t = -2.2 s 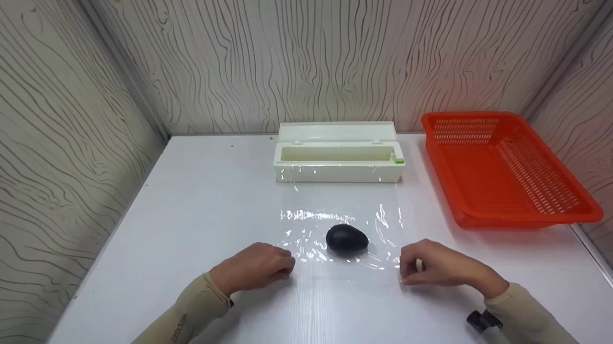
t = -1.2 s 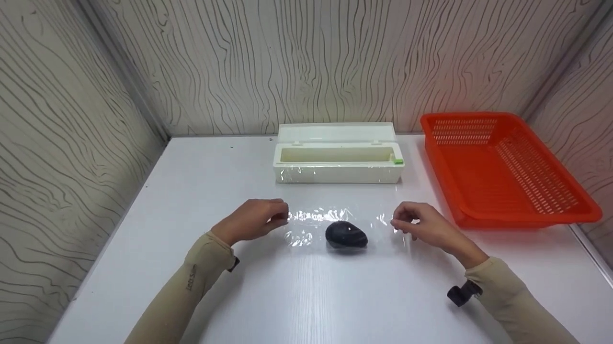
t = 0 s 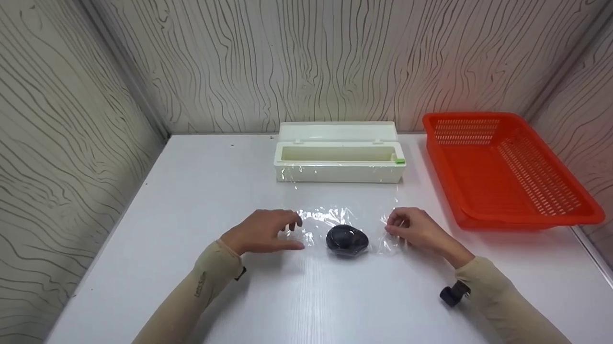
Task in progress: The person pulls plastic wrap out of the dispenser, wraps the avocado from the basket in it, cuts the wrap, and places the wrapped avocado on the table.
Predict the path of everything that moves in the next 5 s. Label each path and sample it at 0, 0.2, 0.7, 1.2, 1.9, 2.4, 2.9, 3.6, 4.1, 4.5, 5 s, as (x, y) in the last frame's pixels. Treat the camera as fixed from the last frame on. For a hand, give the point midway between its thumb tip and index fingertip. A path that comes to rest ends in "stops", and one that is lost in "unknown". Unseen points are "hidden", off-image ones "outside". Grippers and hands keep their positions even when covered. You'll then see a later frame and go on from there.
dark avocado: (347, 240) (347, 240) (347, 240) (344, 239) (343, 235) (344, 231) (344, 229) (344, 222) (342, 218) (343, 214) (341, 208)
clear plastic wrap sheet: (341, 220) (341, 220) (341, 218) (341, 217) (340, 213) (340, 206) (341, 204) (342, 199) (340, 197) (341, 195) (340, 191)
left hand: (308, 243) (304, 244) (299, 240) (298, 239) (326, 235) (343, 238) (347, 236) (346, 228) (344, 226) (345, 223) (344, 216)
right hand: (395, 238) (395, 237) (394, 239) (362, 246) (352, 246) (352, 241) (354, 237) (354, 231) (353, 228) (352, 224) (352, 218)

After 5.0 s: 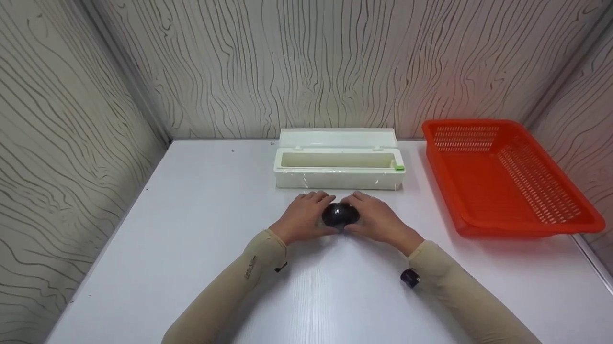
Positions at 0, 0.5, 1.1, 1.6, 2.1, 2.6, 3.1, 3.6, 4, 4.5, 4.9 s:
left hand: (344, 222) (343, 220) (342, 218) (342, 218) (321, 187) (302, 178) (300, 185) (301, 176) stops
right hand: (351, 225) (350, 223) (349, 219) (348, 218) (350, 217) (350, 217) (350, 224) (349, 227) (350, 227) (355, 220) (392, 187)

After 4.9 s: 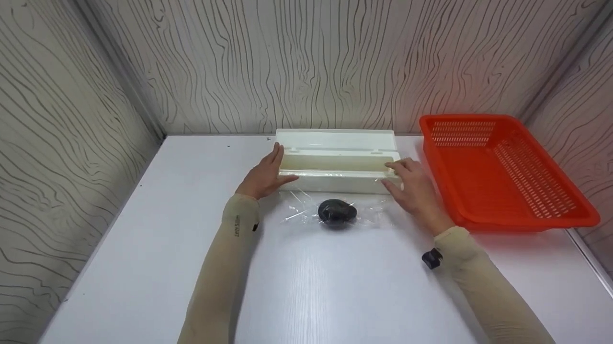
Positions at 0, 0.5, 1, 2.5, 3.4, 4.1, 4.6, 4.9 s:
green slide cutter: (396, 169) (394, 171) (394, 171) (391, 172) (389, 171) (383, 172) stops

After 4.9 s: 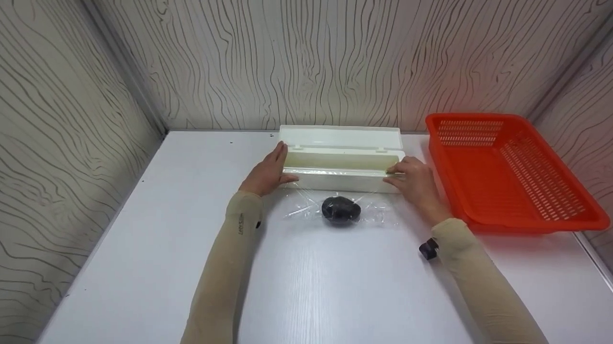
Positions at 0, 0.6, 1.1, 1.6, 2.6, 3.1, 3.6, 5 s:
green slide cutter: (388, 172) (383, 172) (382, 173) (378, 172) (372, 171) (370, 171) (366, 172) (361, 172)
right hand: (391, 181) (388, 183) (387, 183) (386, 183) (379, 183) (374, 184) stops

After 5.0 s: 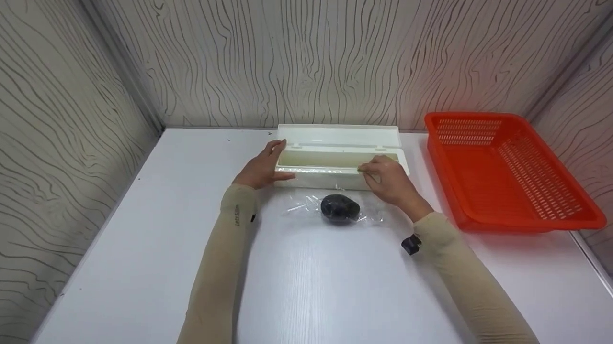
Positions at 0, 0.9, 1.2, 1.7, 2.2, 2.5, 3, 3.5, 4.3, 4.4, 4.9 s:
green slide cutter: (360, 170) (337, 170) (325, 170) (304, 169) hidden hidden hidden hidden (276, 165) stops
right hand: (369, 181) (348, 180) (337, 179) (317, 179) (304, 180) (296, 181) (290, 180) (288, 182) (398, 194) (403, 195) (390, 196)

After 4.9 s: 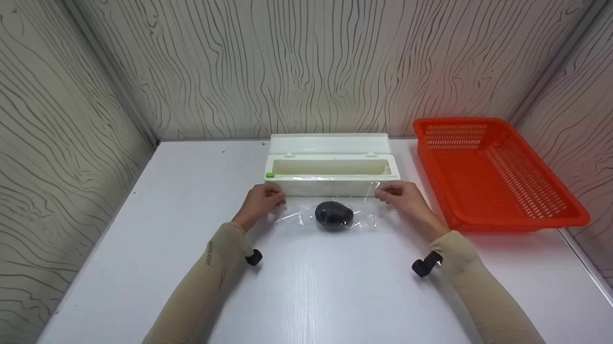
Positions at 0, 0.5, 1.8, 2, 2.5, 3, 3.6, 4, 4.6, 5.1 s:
clear plastic wrap sheet: (331, 207) (330, 207) (330, 214) (330, 214) (326, 214) (335, 227) (327, 221) stops
left hand: (292, 204) (296, 203) (311, 230) (310, 231) (307, 234) (326, 231) (340, 228) (338, 220) stops
right hand: (383, 201) (384, 205) (384, 231) (365, 221) (347, 225) (346, 223) (343, 230) (341, 227) (343, 220) (342, 220)

